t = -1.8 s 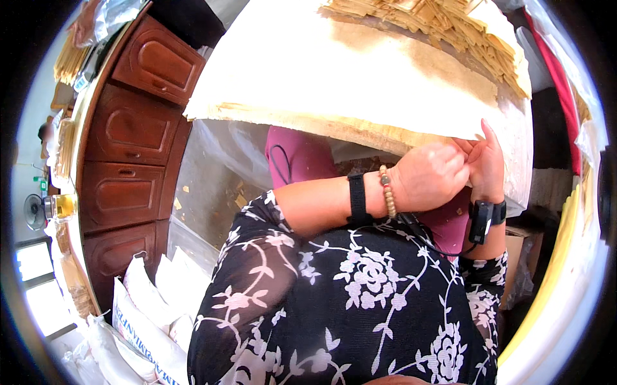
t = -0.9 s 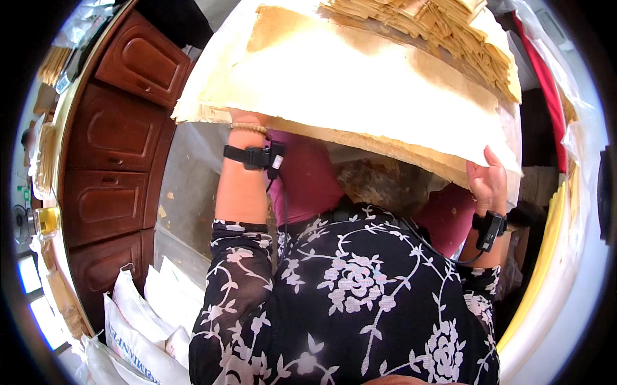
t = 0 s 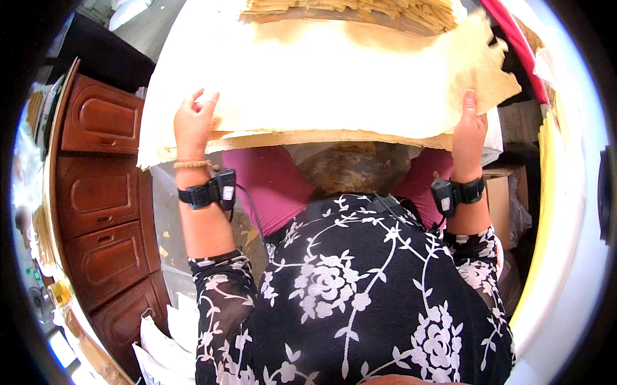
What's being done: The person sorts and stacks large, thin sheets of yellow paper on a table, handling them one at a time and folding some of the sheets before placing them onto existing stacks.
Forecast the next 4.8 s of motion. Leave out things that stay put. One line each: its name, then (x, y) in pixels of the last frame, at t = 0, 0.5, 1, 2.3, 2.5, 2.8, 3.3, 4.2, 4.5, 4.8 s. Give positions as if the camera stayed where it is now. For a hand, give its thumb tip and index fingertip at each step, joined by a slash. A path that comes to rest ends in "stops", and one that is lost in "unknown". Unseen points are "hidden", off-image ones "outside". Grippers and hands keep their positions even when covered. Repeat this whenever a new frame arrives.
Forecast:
thin yellow sheet: (333, 79) (297, 52) (292, 57) (367, 30) (380, 76) (403, 102) (390, 117) (388, 98) (378, 92) (370, 83)
left hand: (214, 95)/(204, 94) (220, 105)/(222, 98) (222, 108)/(228, 105) (419, 107)/(414, 70) (434, 147)/(432, 141) (424, 153)/(414, 127) (375, 112)/(375, 84) (359, 148)/(389, 134) (346, 141)/(369, 132) (322, 92)/(324, 91)
right hand: (465, 91)/(455, 84) (274, 98)/(257, 80) (247, 128)/(241, 98) (457, 97)/(404, 62) (480, 127)/(444, 104) (440, 141)/(428, 135) (423, 141)/(418, 141) (411, 133)/(403, 130) (402, 133)/(385, 130) (410, 122)/(409, 101)

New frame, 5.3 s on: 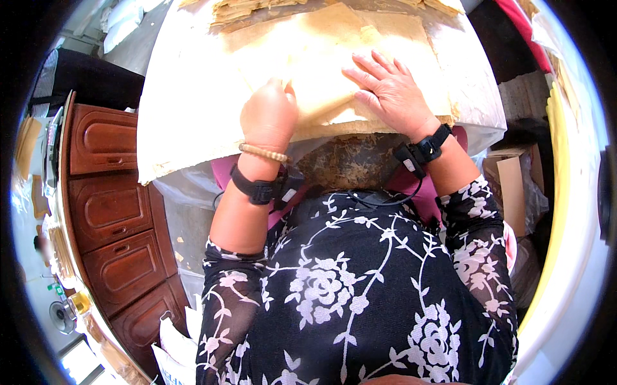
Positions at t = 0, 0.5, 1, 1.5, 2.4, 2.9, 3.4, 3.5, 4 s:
thin yellow sheet: (318, 72) (328, 59) (333, 91) (330, 72) (341, 70) (335, 68) (338, 61) (342, 57) outside
left hand: (288, 86)/(280, 91) (312, 100)/(315, 74) (272, 121)/(282, 106) (277, 76)/(276, 76) (371, 116)/(360, 67) (329, 99)/(316, 57) (292, 79)/(306, 61) (290, 72)/(307, 55) outside
right hand: (358, 92)/(348, 67) (366, 81)/(358, 56) (394, 88)/(391, 83) (387, 48)/(388, 50) (389, 49)/(400, 49) (354, 75)/(355, 46) (392, 50)/(387, 29) (421, 44)/(417, 25) (458, 77)/(461, 62)

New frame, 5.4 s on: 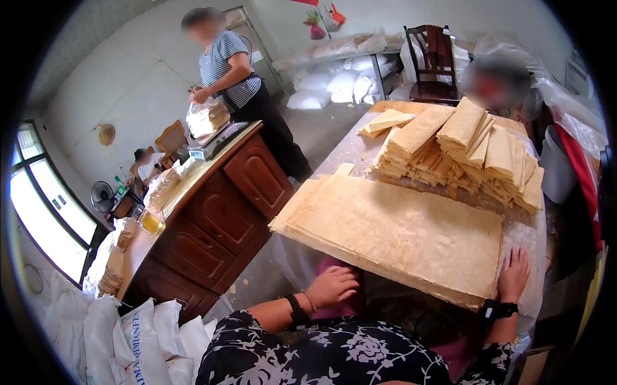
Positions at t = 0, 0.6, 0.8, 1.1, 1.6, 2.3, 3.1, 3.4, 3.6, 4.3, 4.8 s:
pink towel: outside outside outside outside outside outside outside outside outside (503, 367) (492, 369)
left hand: (352, 293)/(357, 285) (347, 287)/(351, 273) (351, 288)/(355, 274) (370, 323)/(376, 322) (375, 321)/(380, 319) stops
right hand: (508, 258)/(515, 247) (506, 257)/(513, 245) (507, 257)/(514, 246) (506, 256)/(513, 245) (507, 255)/(513, 245) (507, 255)/(514, 246) (515, 286)/(515, 279) (522, 372)/(519, 367) unknown

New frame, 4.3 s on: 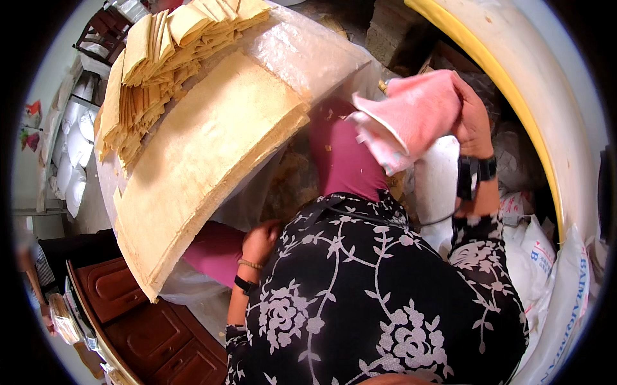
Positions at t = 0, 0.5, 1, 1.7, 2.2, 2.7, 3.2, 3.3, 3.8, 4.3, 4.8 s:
pink towel: (410, 116) (391, 141) (399, 258) (147, 350) (236, 383) (277, 293) (279, 218) (328, 233) (297, 280) (296, 275) (268, 312)
left hand: (276, 228)/(276, 222) (275, 228)/(275, 223) (274, 229)/(275, 224) (277, 230)/(277, 224) (276, 227)/(277, 220) (285, 227)/(286, 220) (279, 221)/(281, 211) stops
right hand: (454, 74)/(439, 69) (443, 148)/(399, 105) outside unknown

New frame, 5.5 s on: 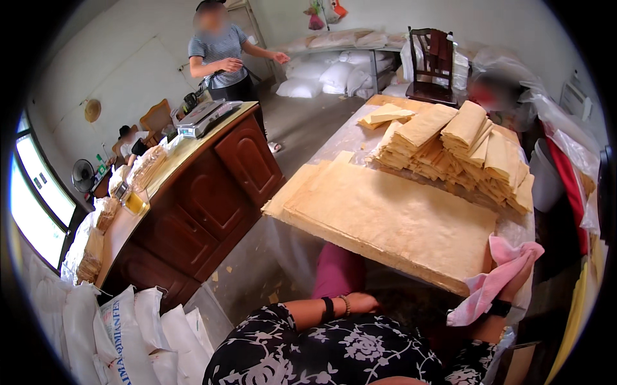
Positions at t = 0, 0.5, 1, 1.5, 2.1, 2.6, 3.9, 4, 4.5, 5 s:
pink towel: (496, 279) (491, 314) (471, 330) (470, 341) (436, 338) (438, 335) (443, 343) stops
right hand: (533, 250)/(525, 251) (506, 286)/(497, 289) (495, 316)/(488, 317) (491, 339)/(487, 334) (439, 357)/(436, 348) (460, 327)/(471, 311) (448, 297)/(468, 261) (458, 286)/(480, 249) (475, 256)/(492, 226) (480, 247)/(498, 216)

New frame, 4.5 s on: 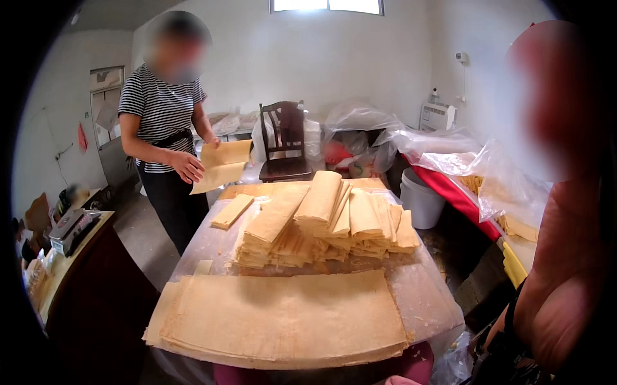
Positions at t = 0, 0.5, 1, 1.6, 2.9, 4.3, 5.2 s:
bunch of large yellow sheets: (284, 316) (284, 316) (284, 316) (271, 319) (263, 304) stops
left hand: outside outside outside (244, 361)/(246, 339) (271, 359)/(270, 335) (263, 351)/(262, 336) (261, 351)/(264, 337)
right hand: (376, 325)/(382, 289) (377, 313)/(384, 276) (370, 312)/(369, 243) (316, 361)/(305, 331) (307, 313)/(306, 300) (305, 312)/(306, 302) (294, 314)/(301, 306)

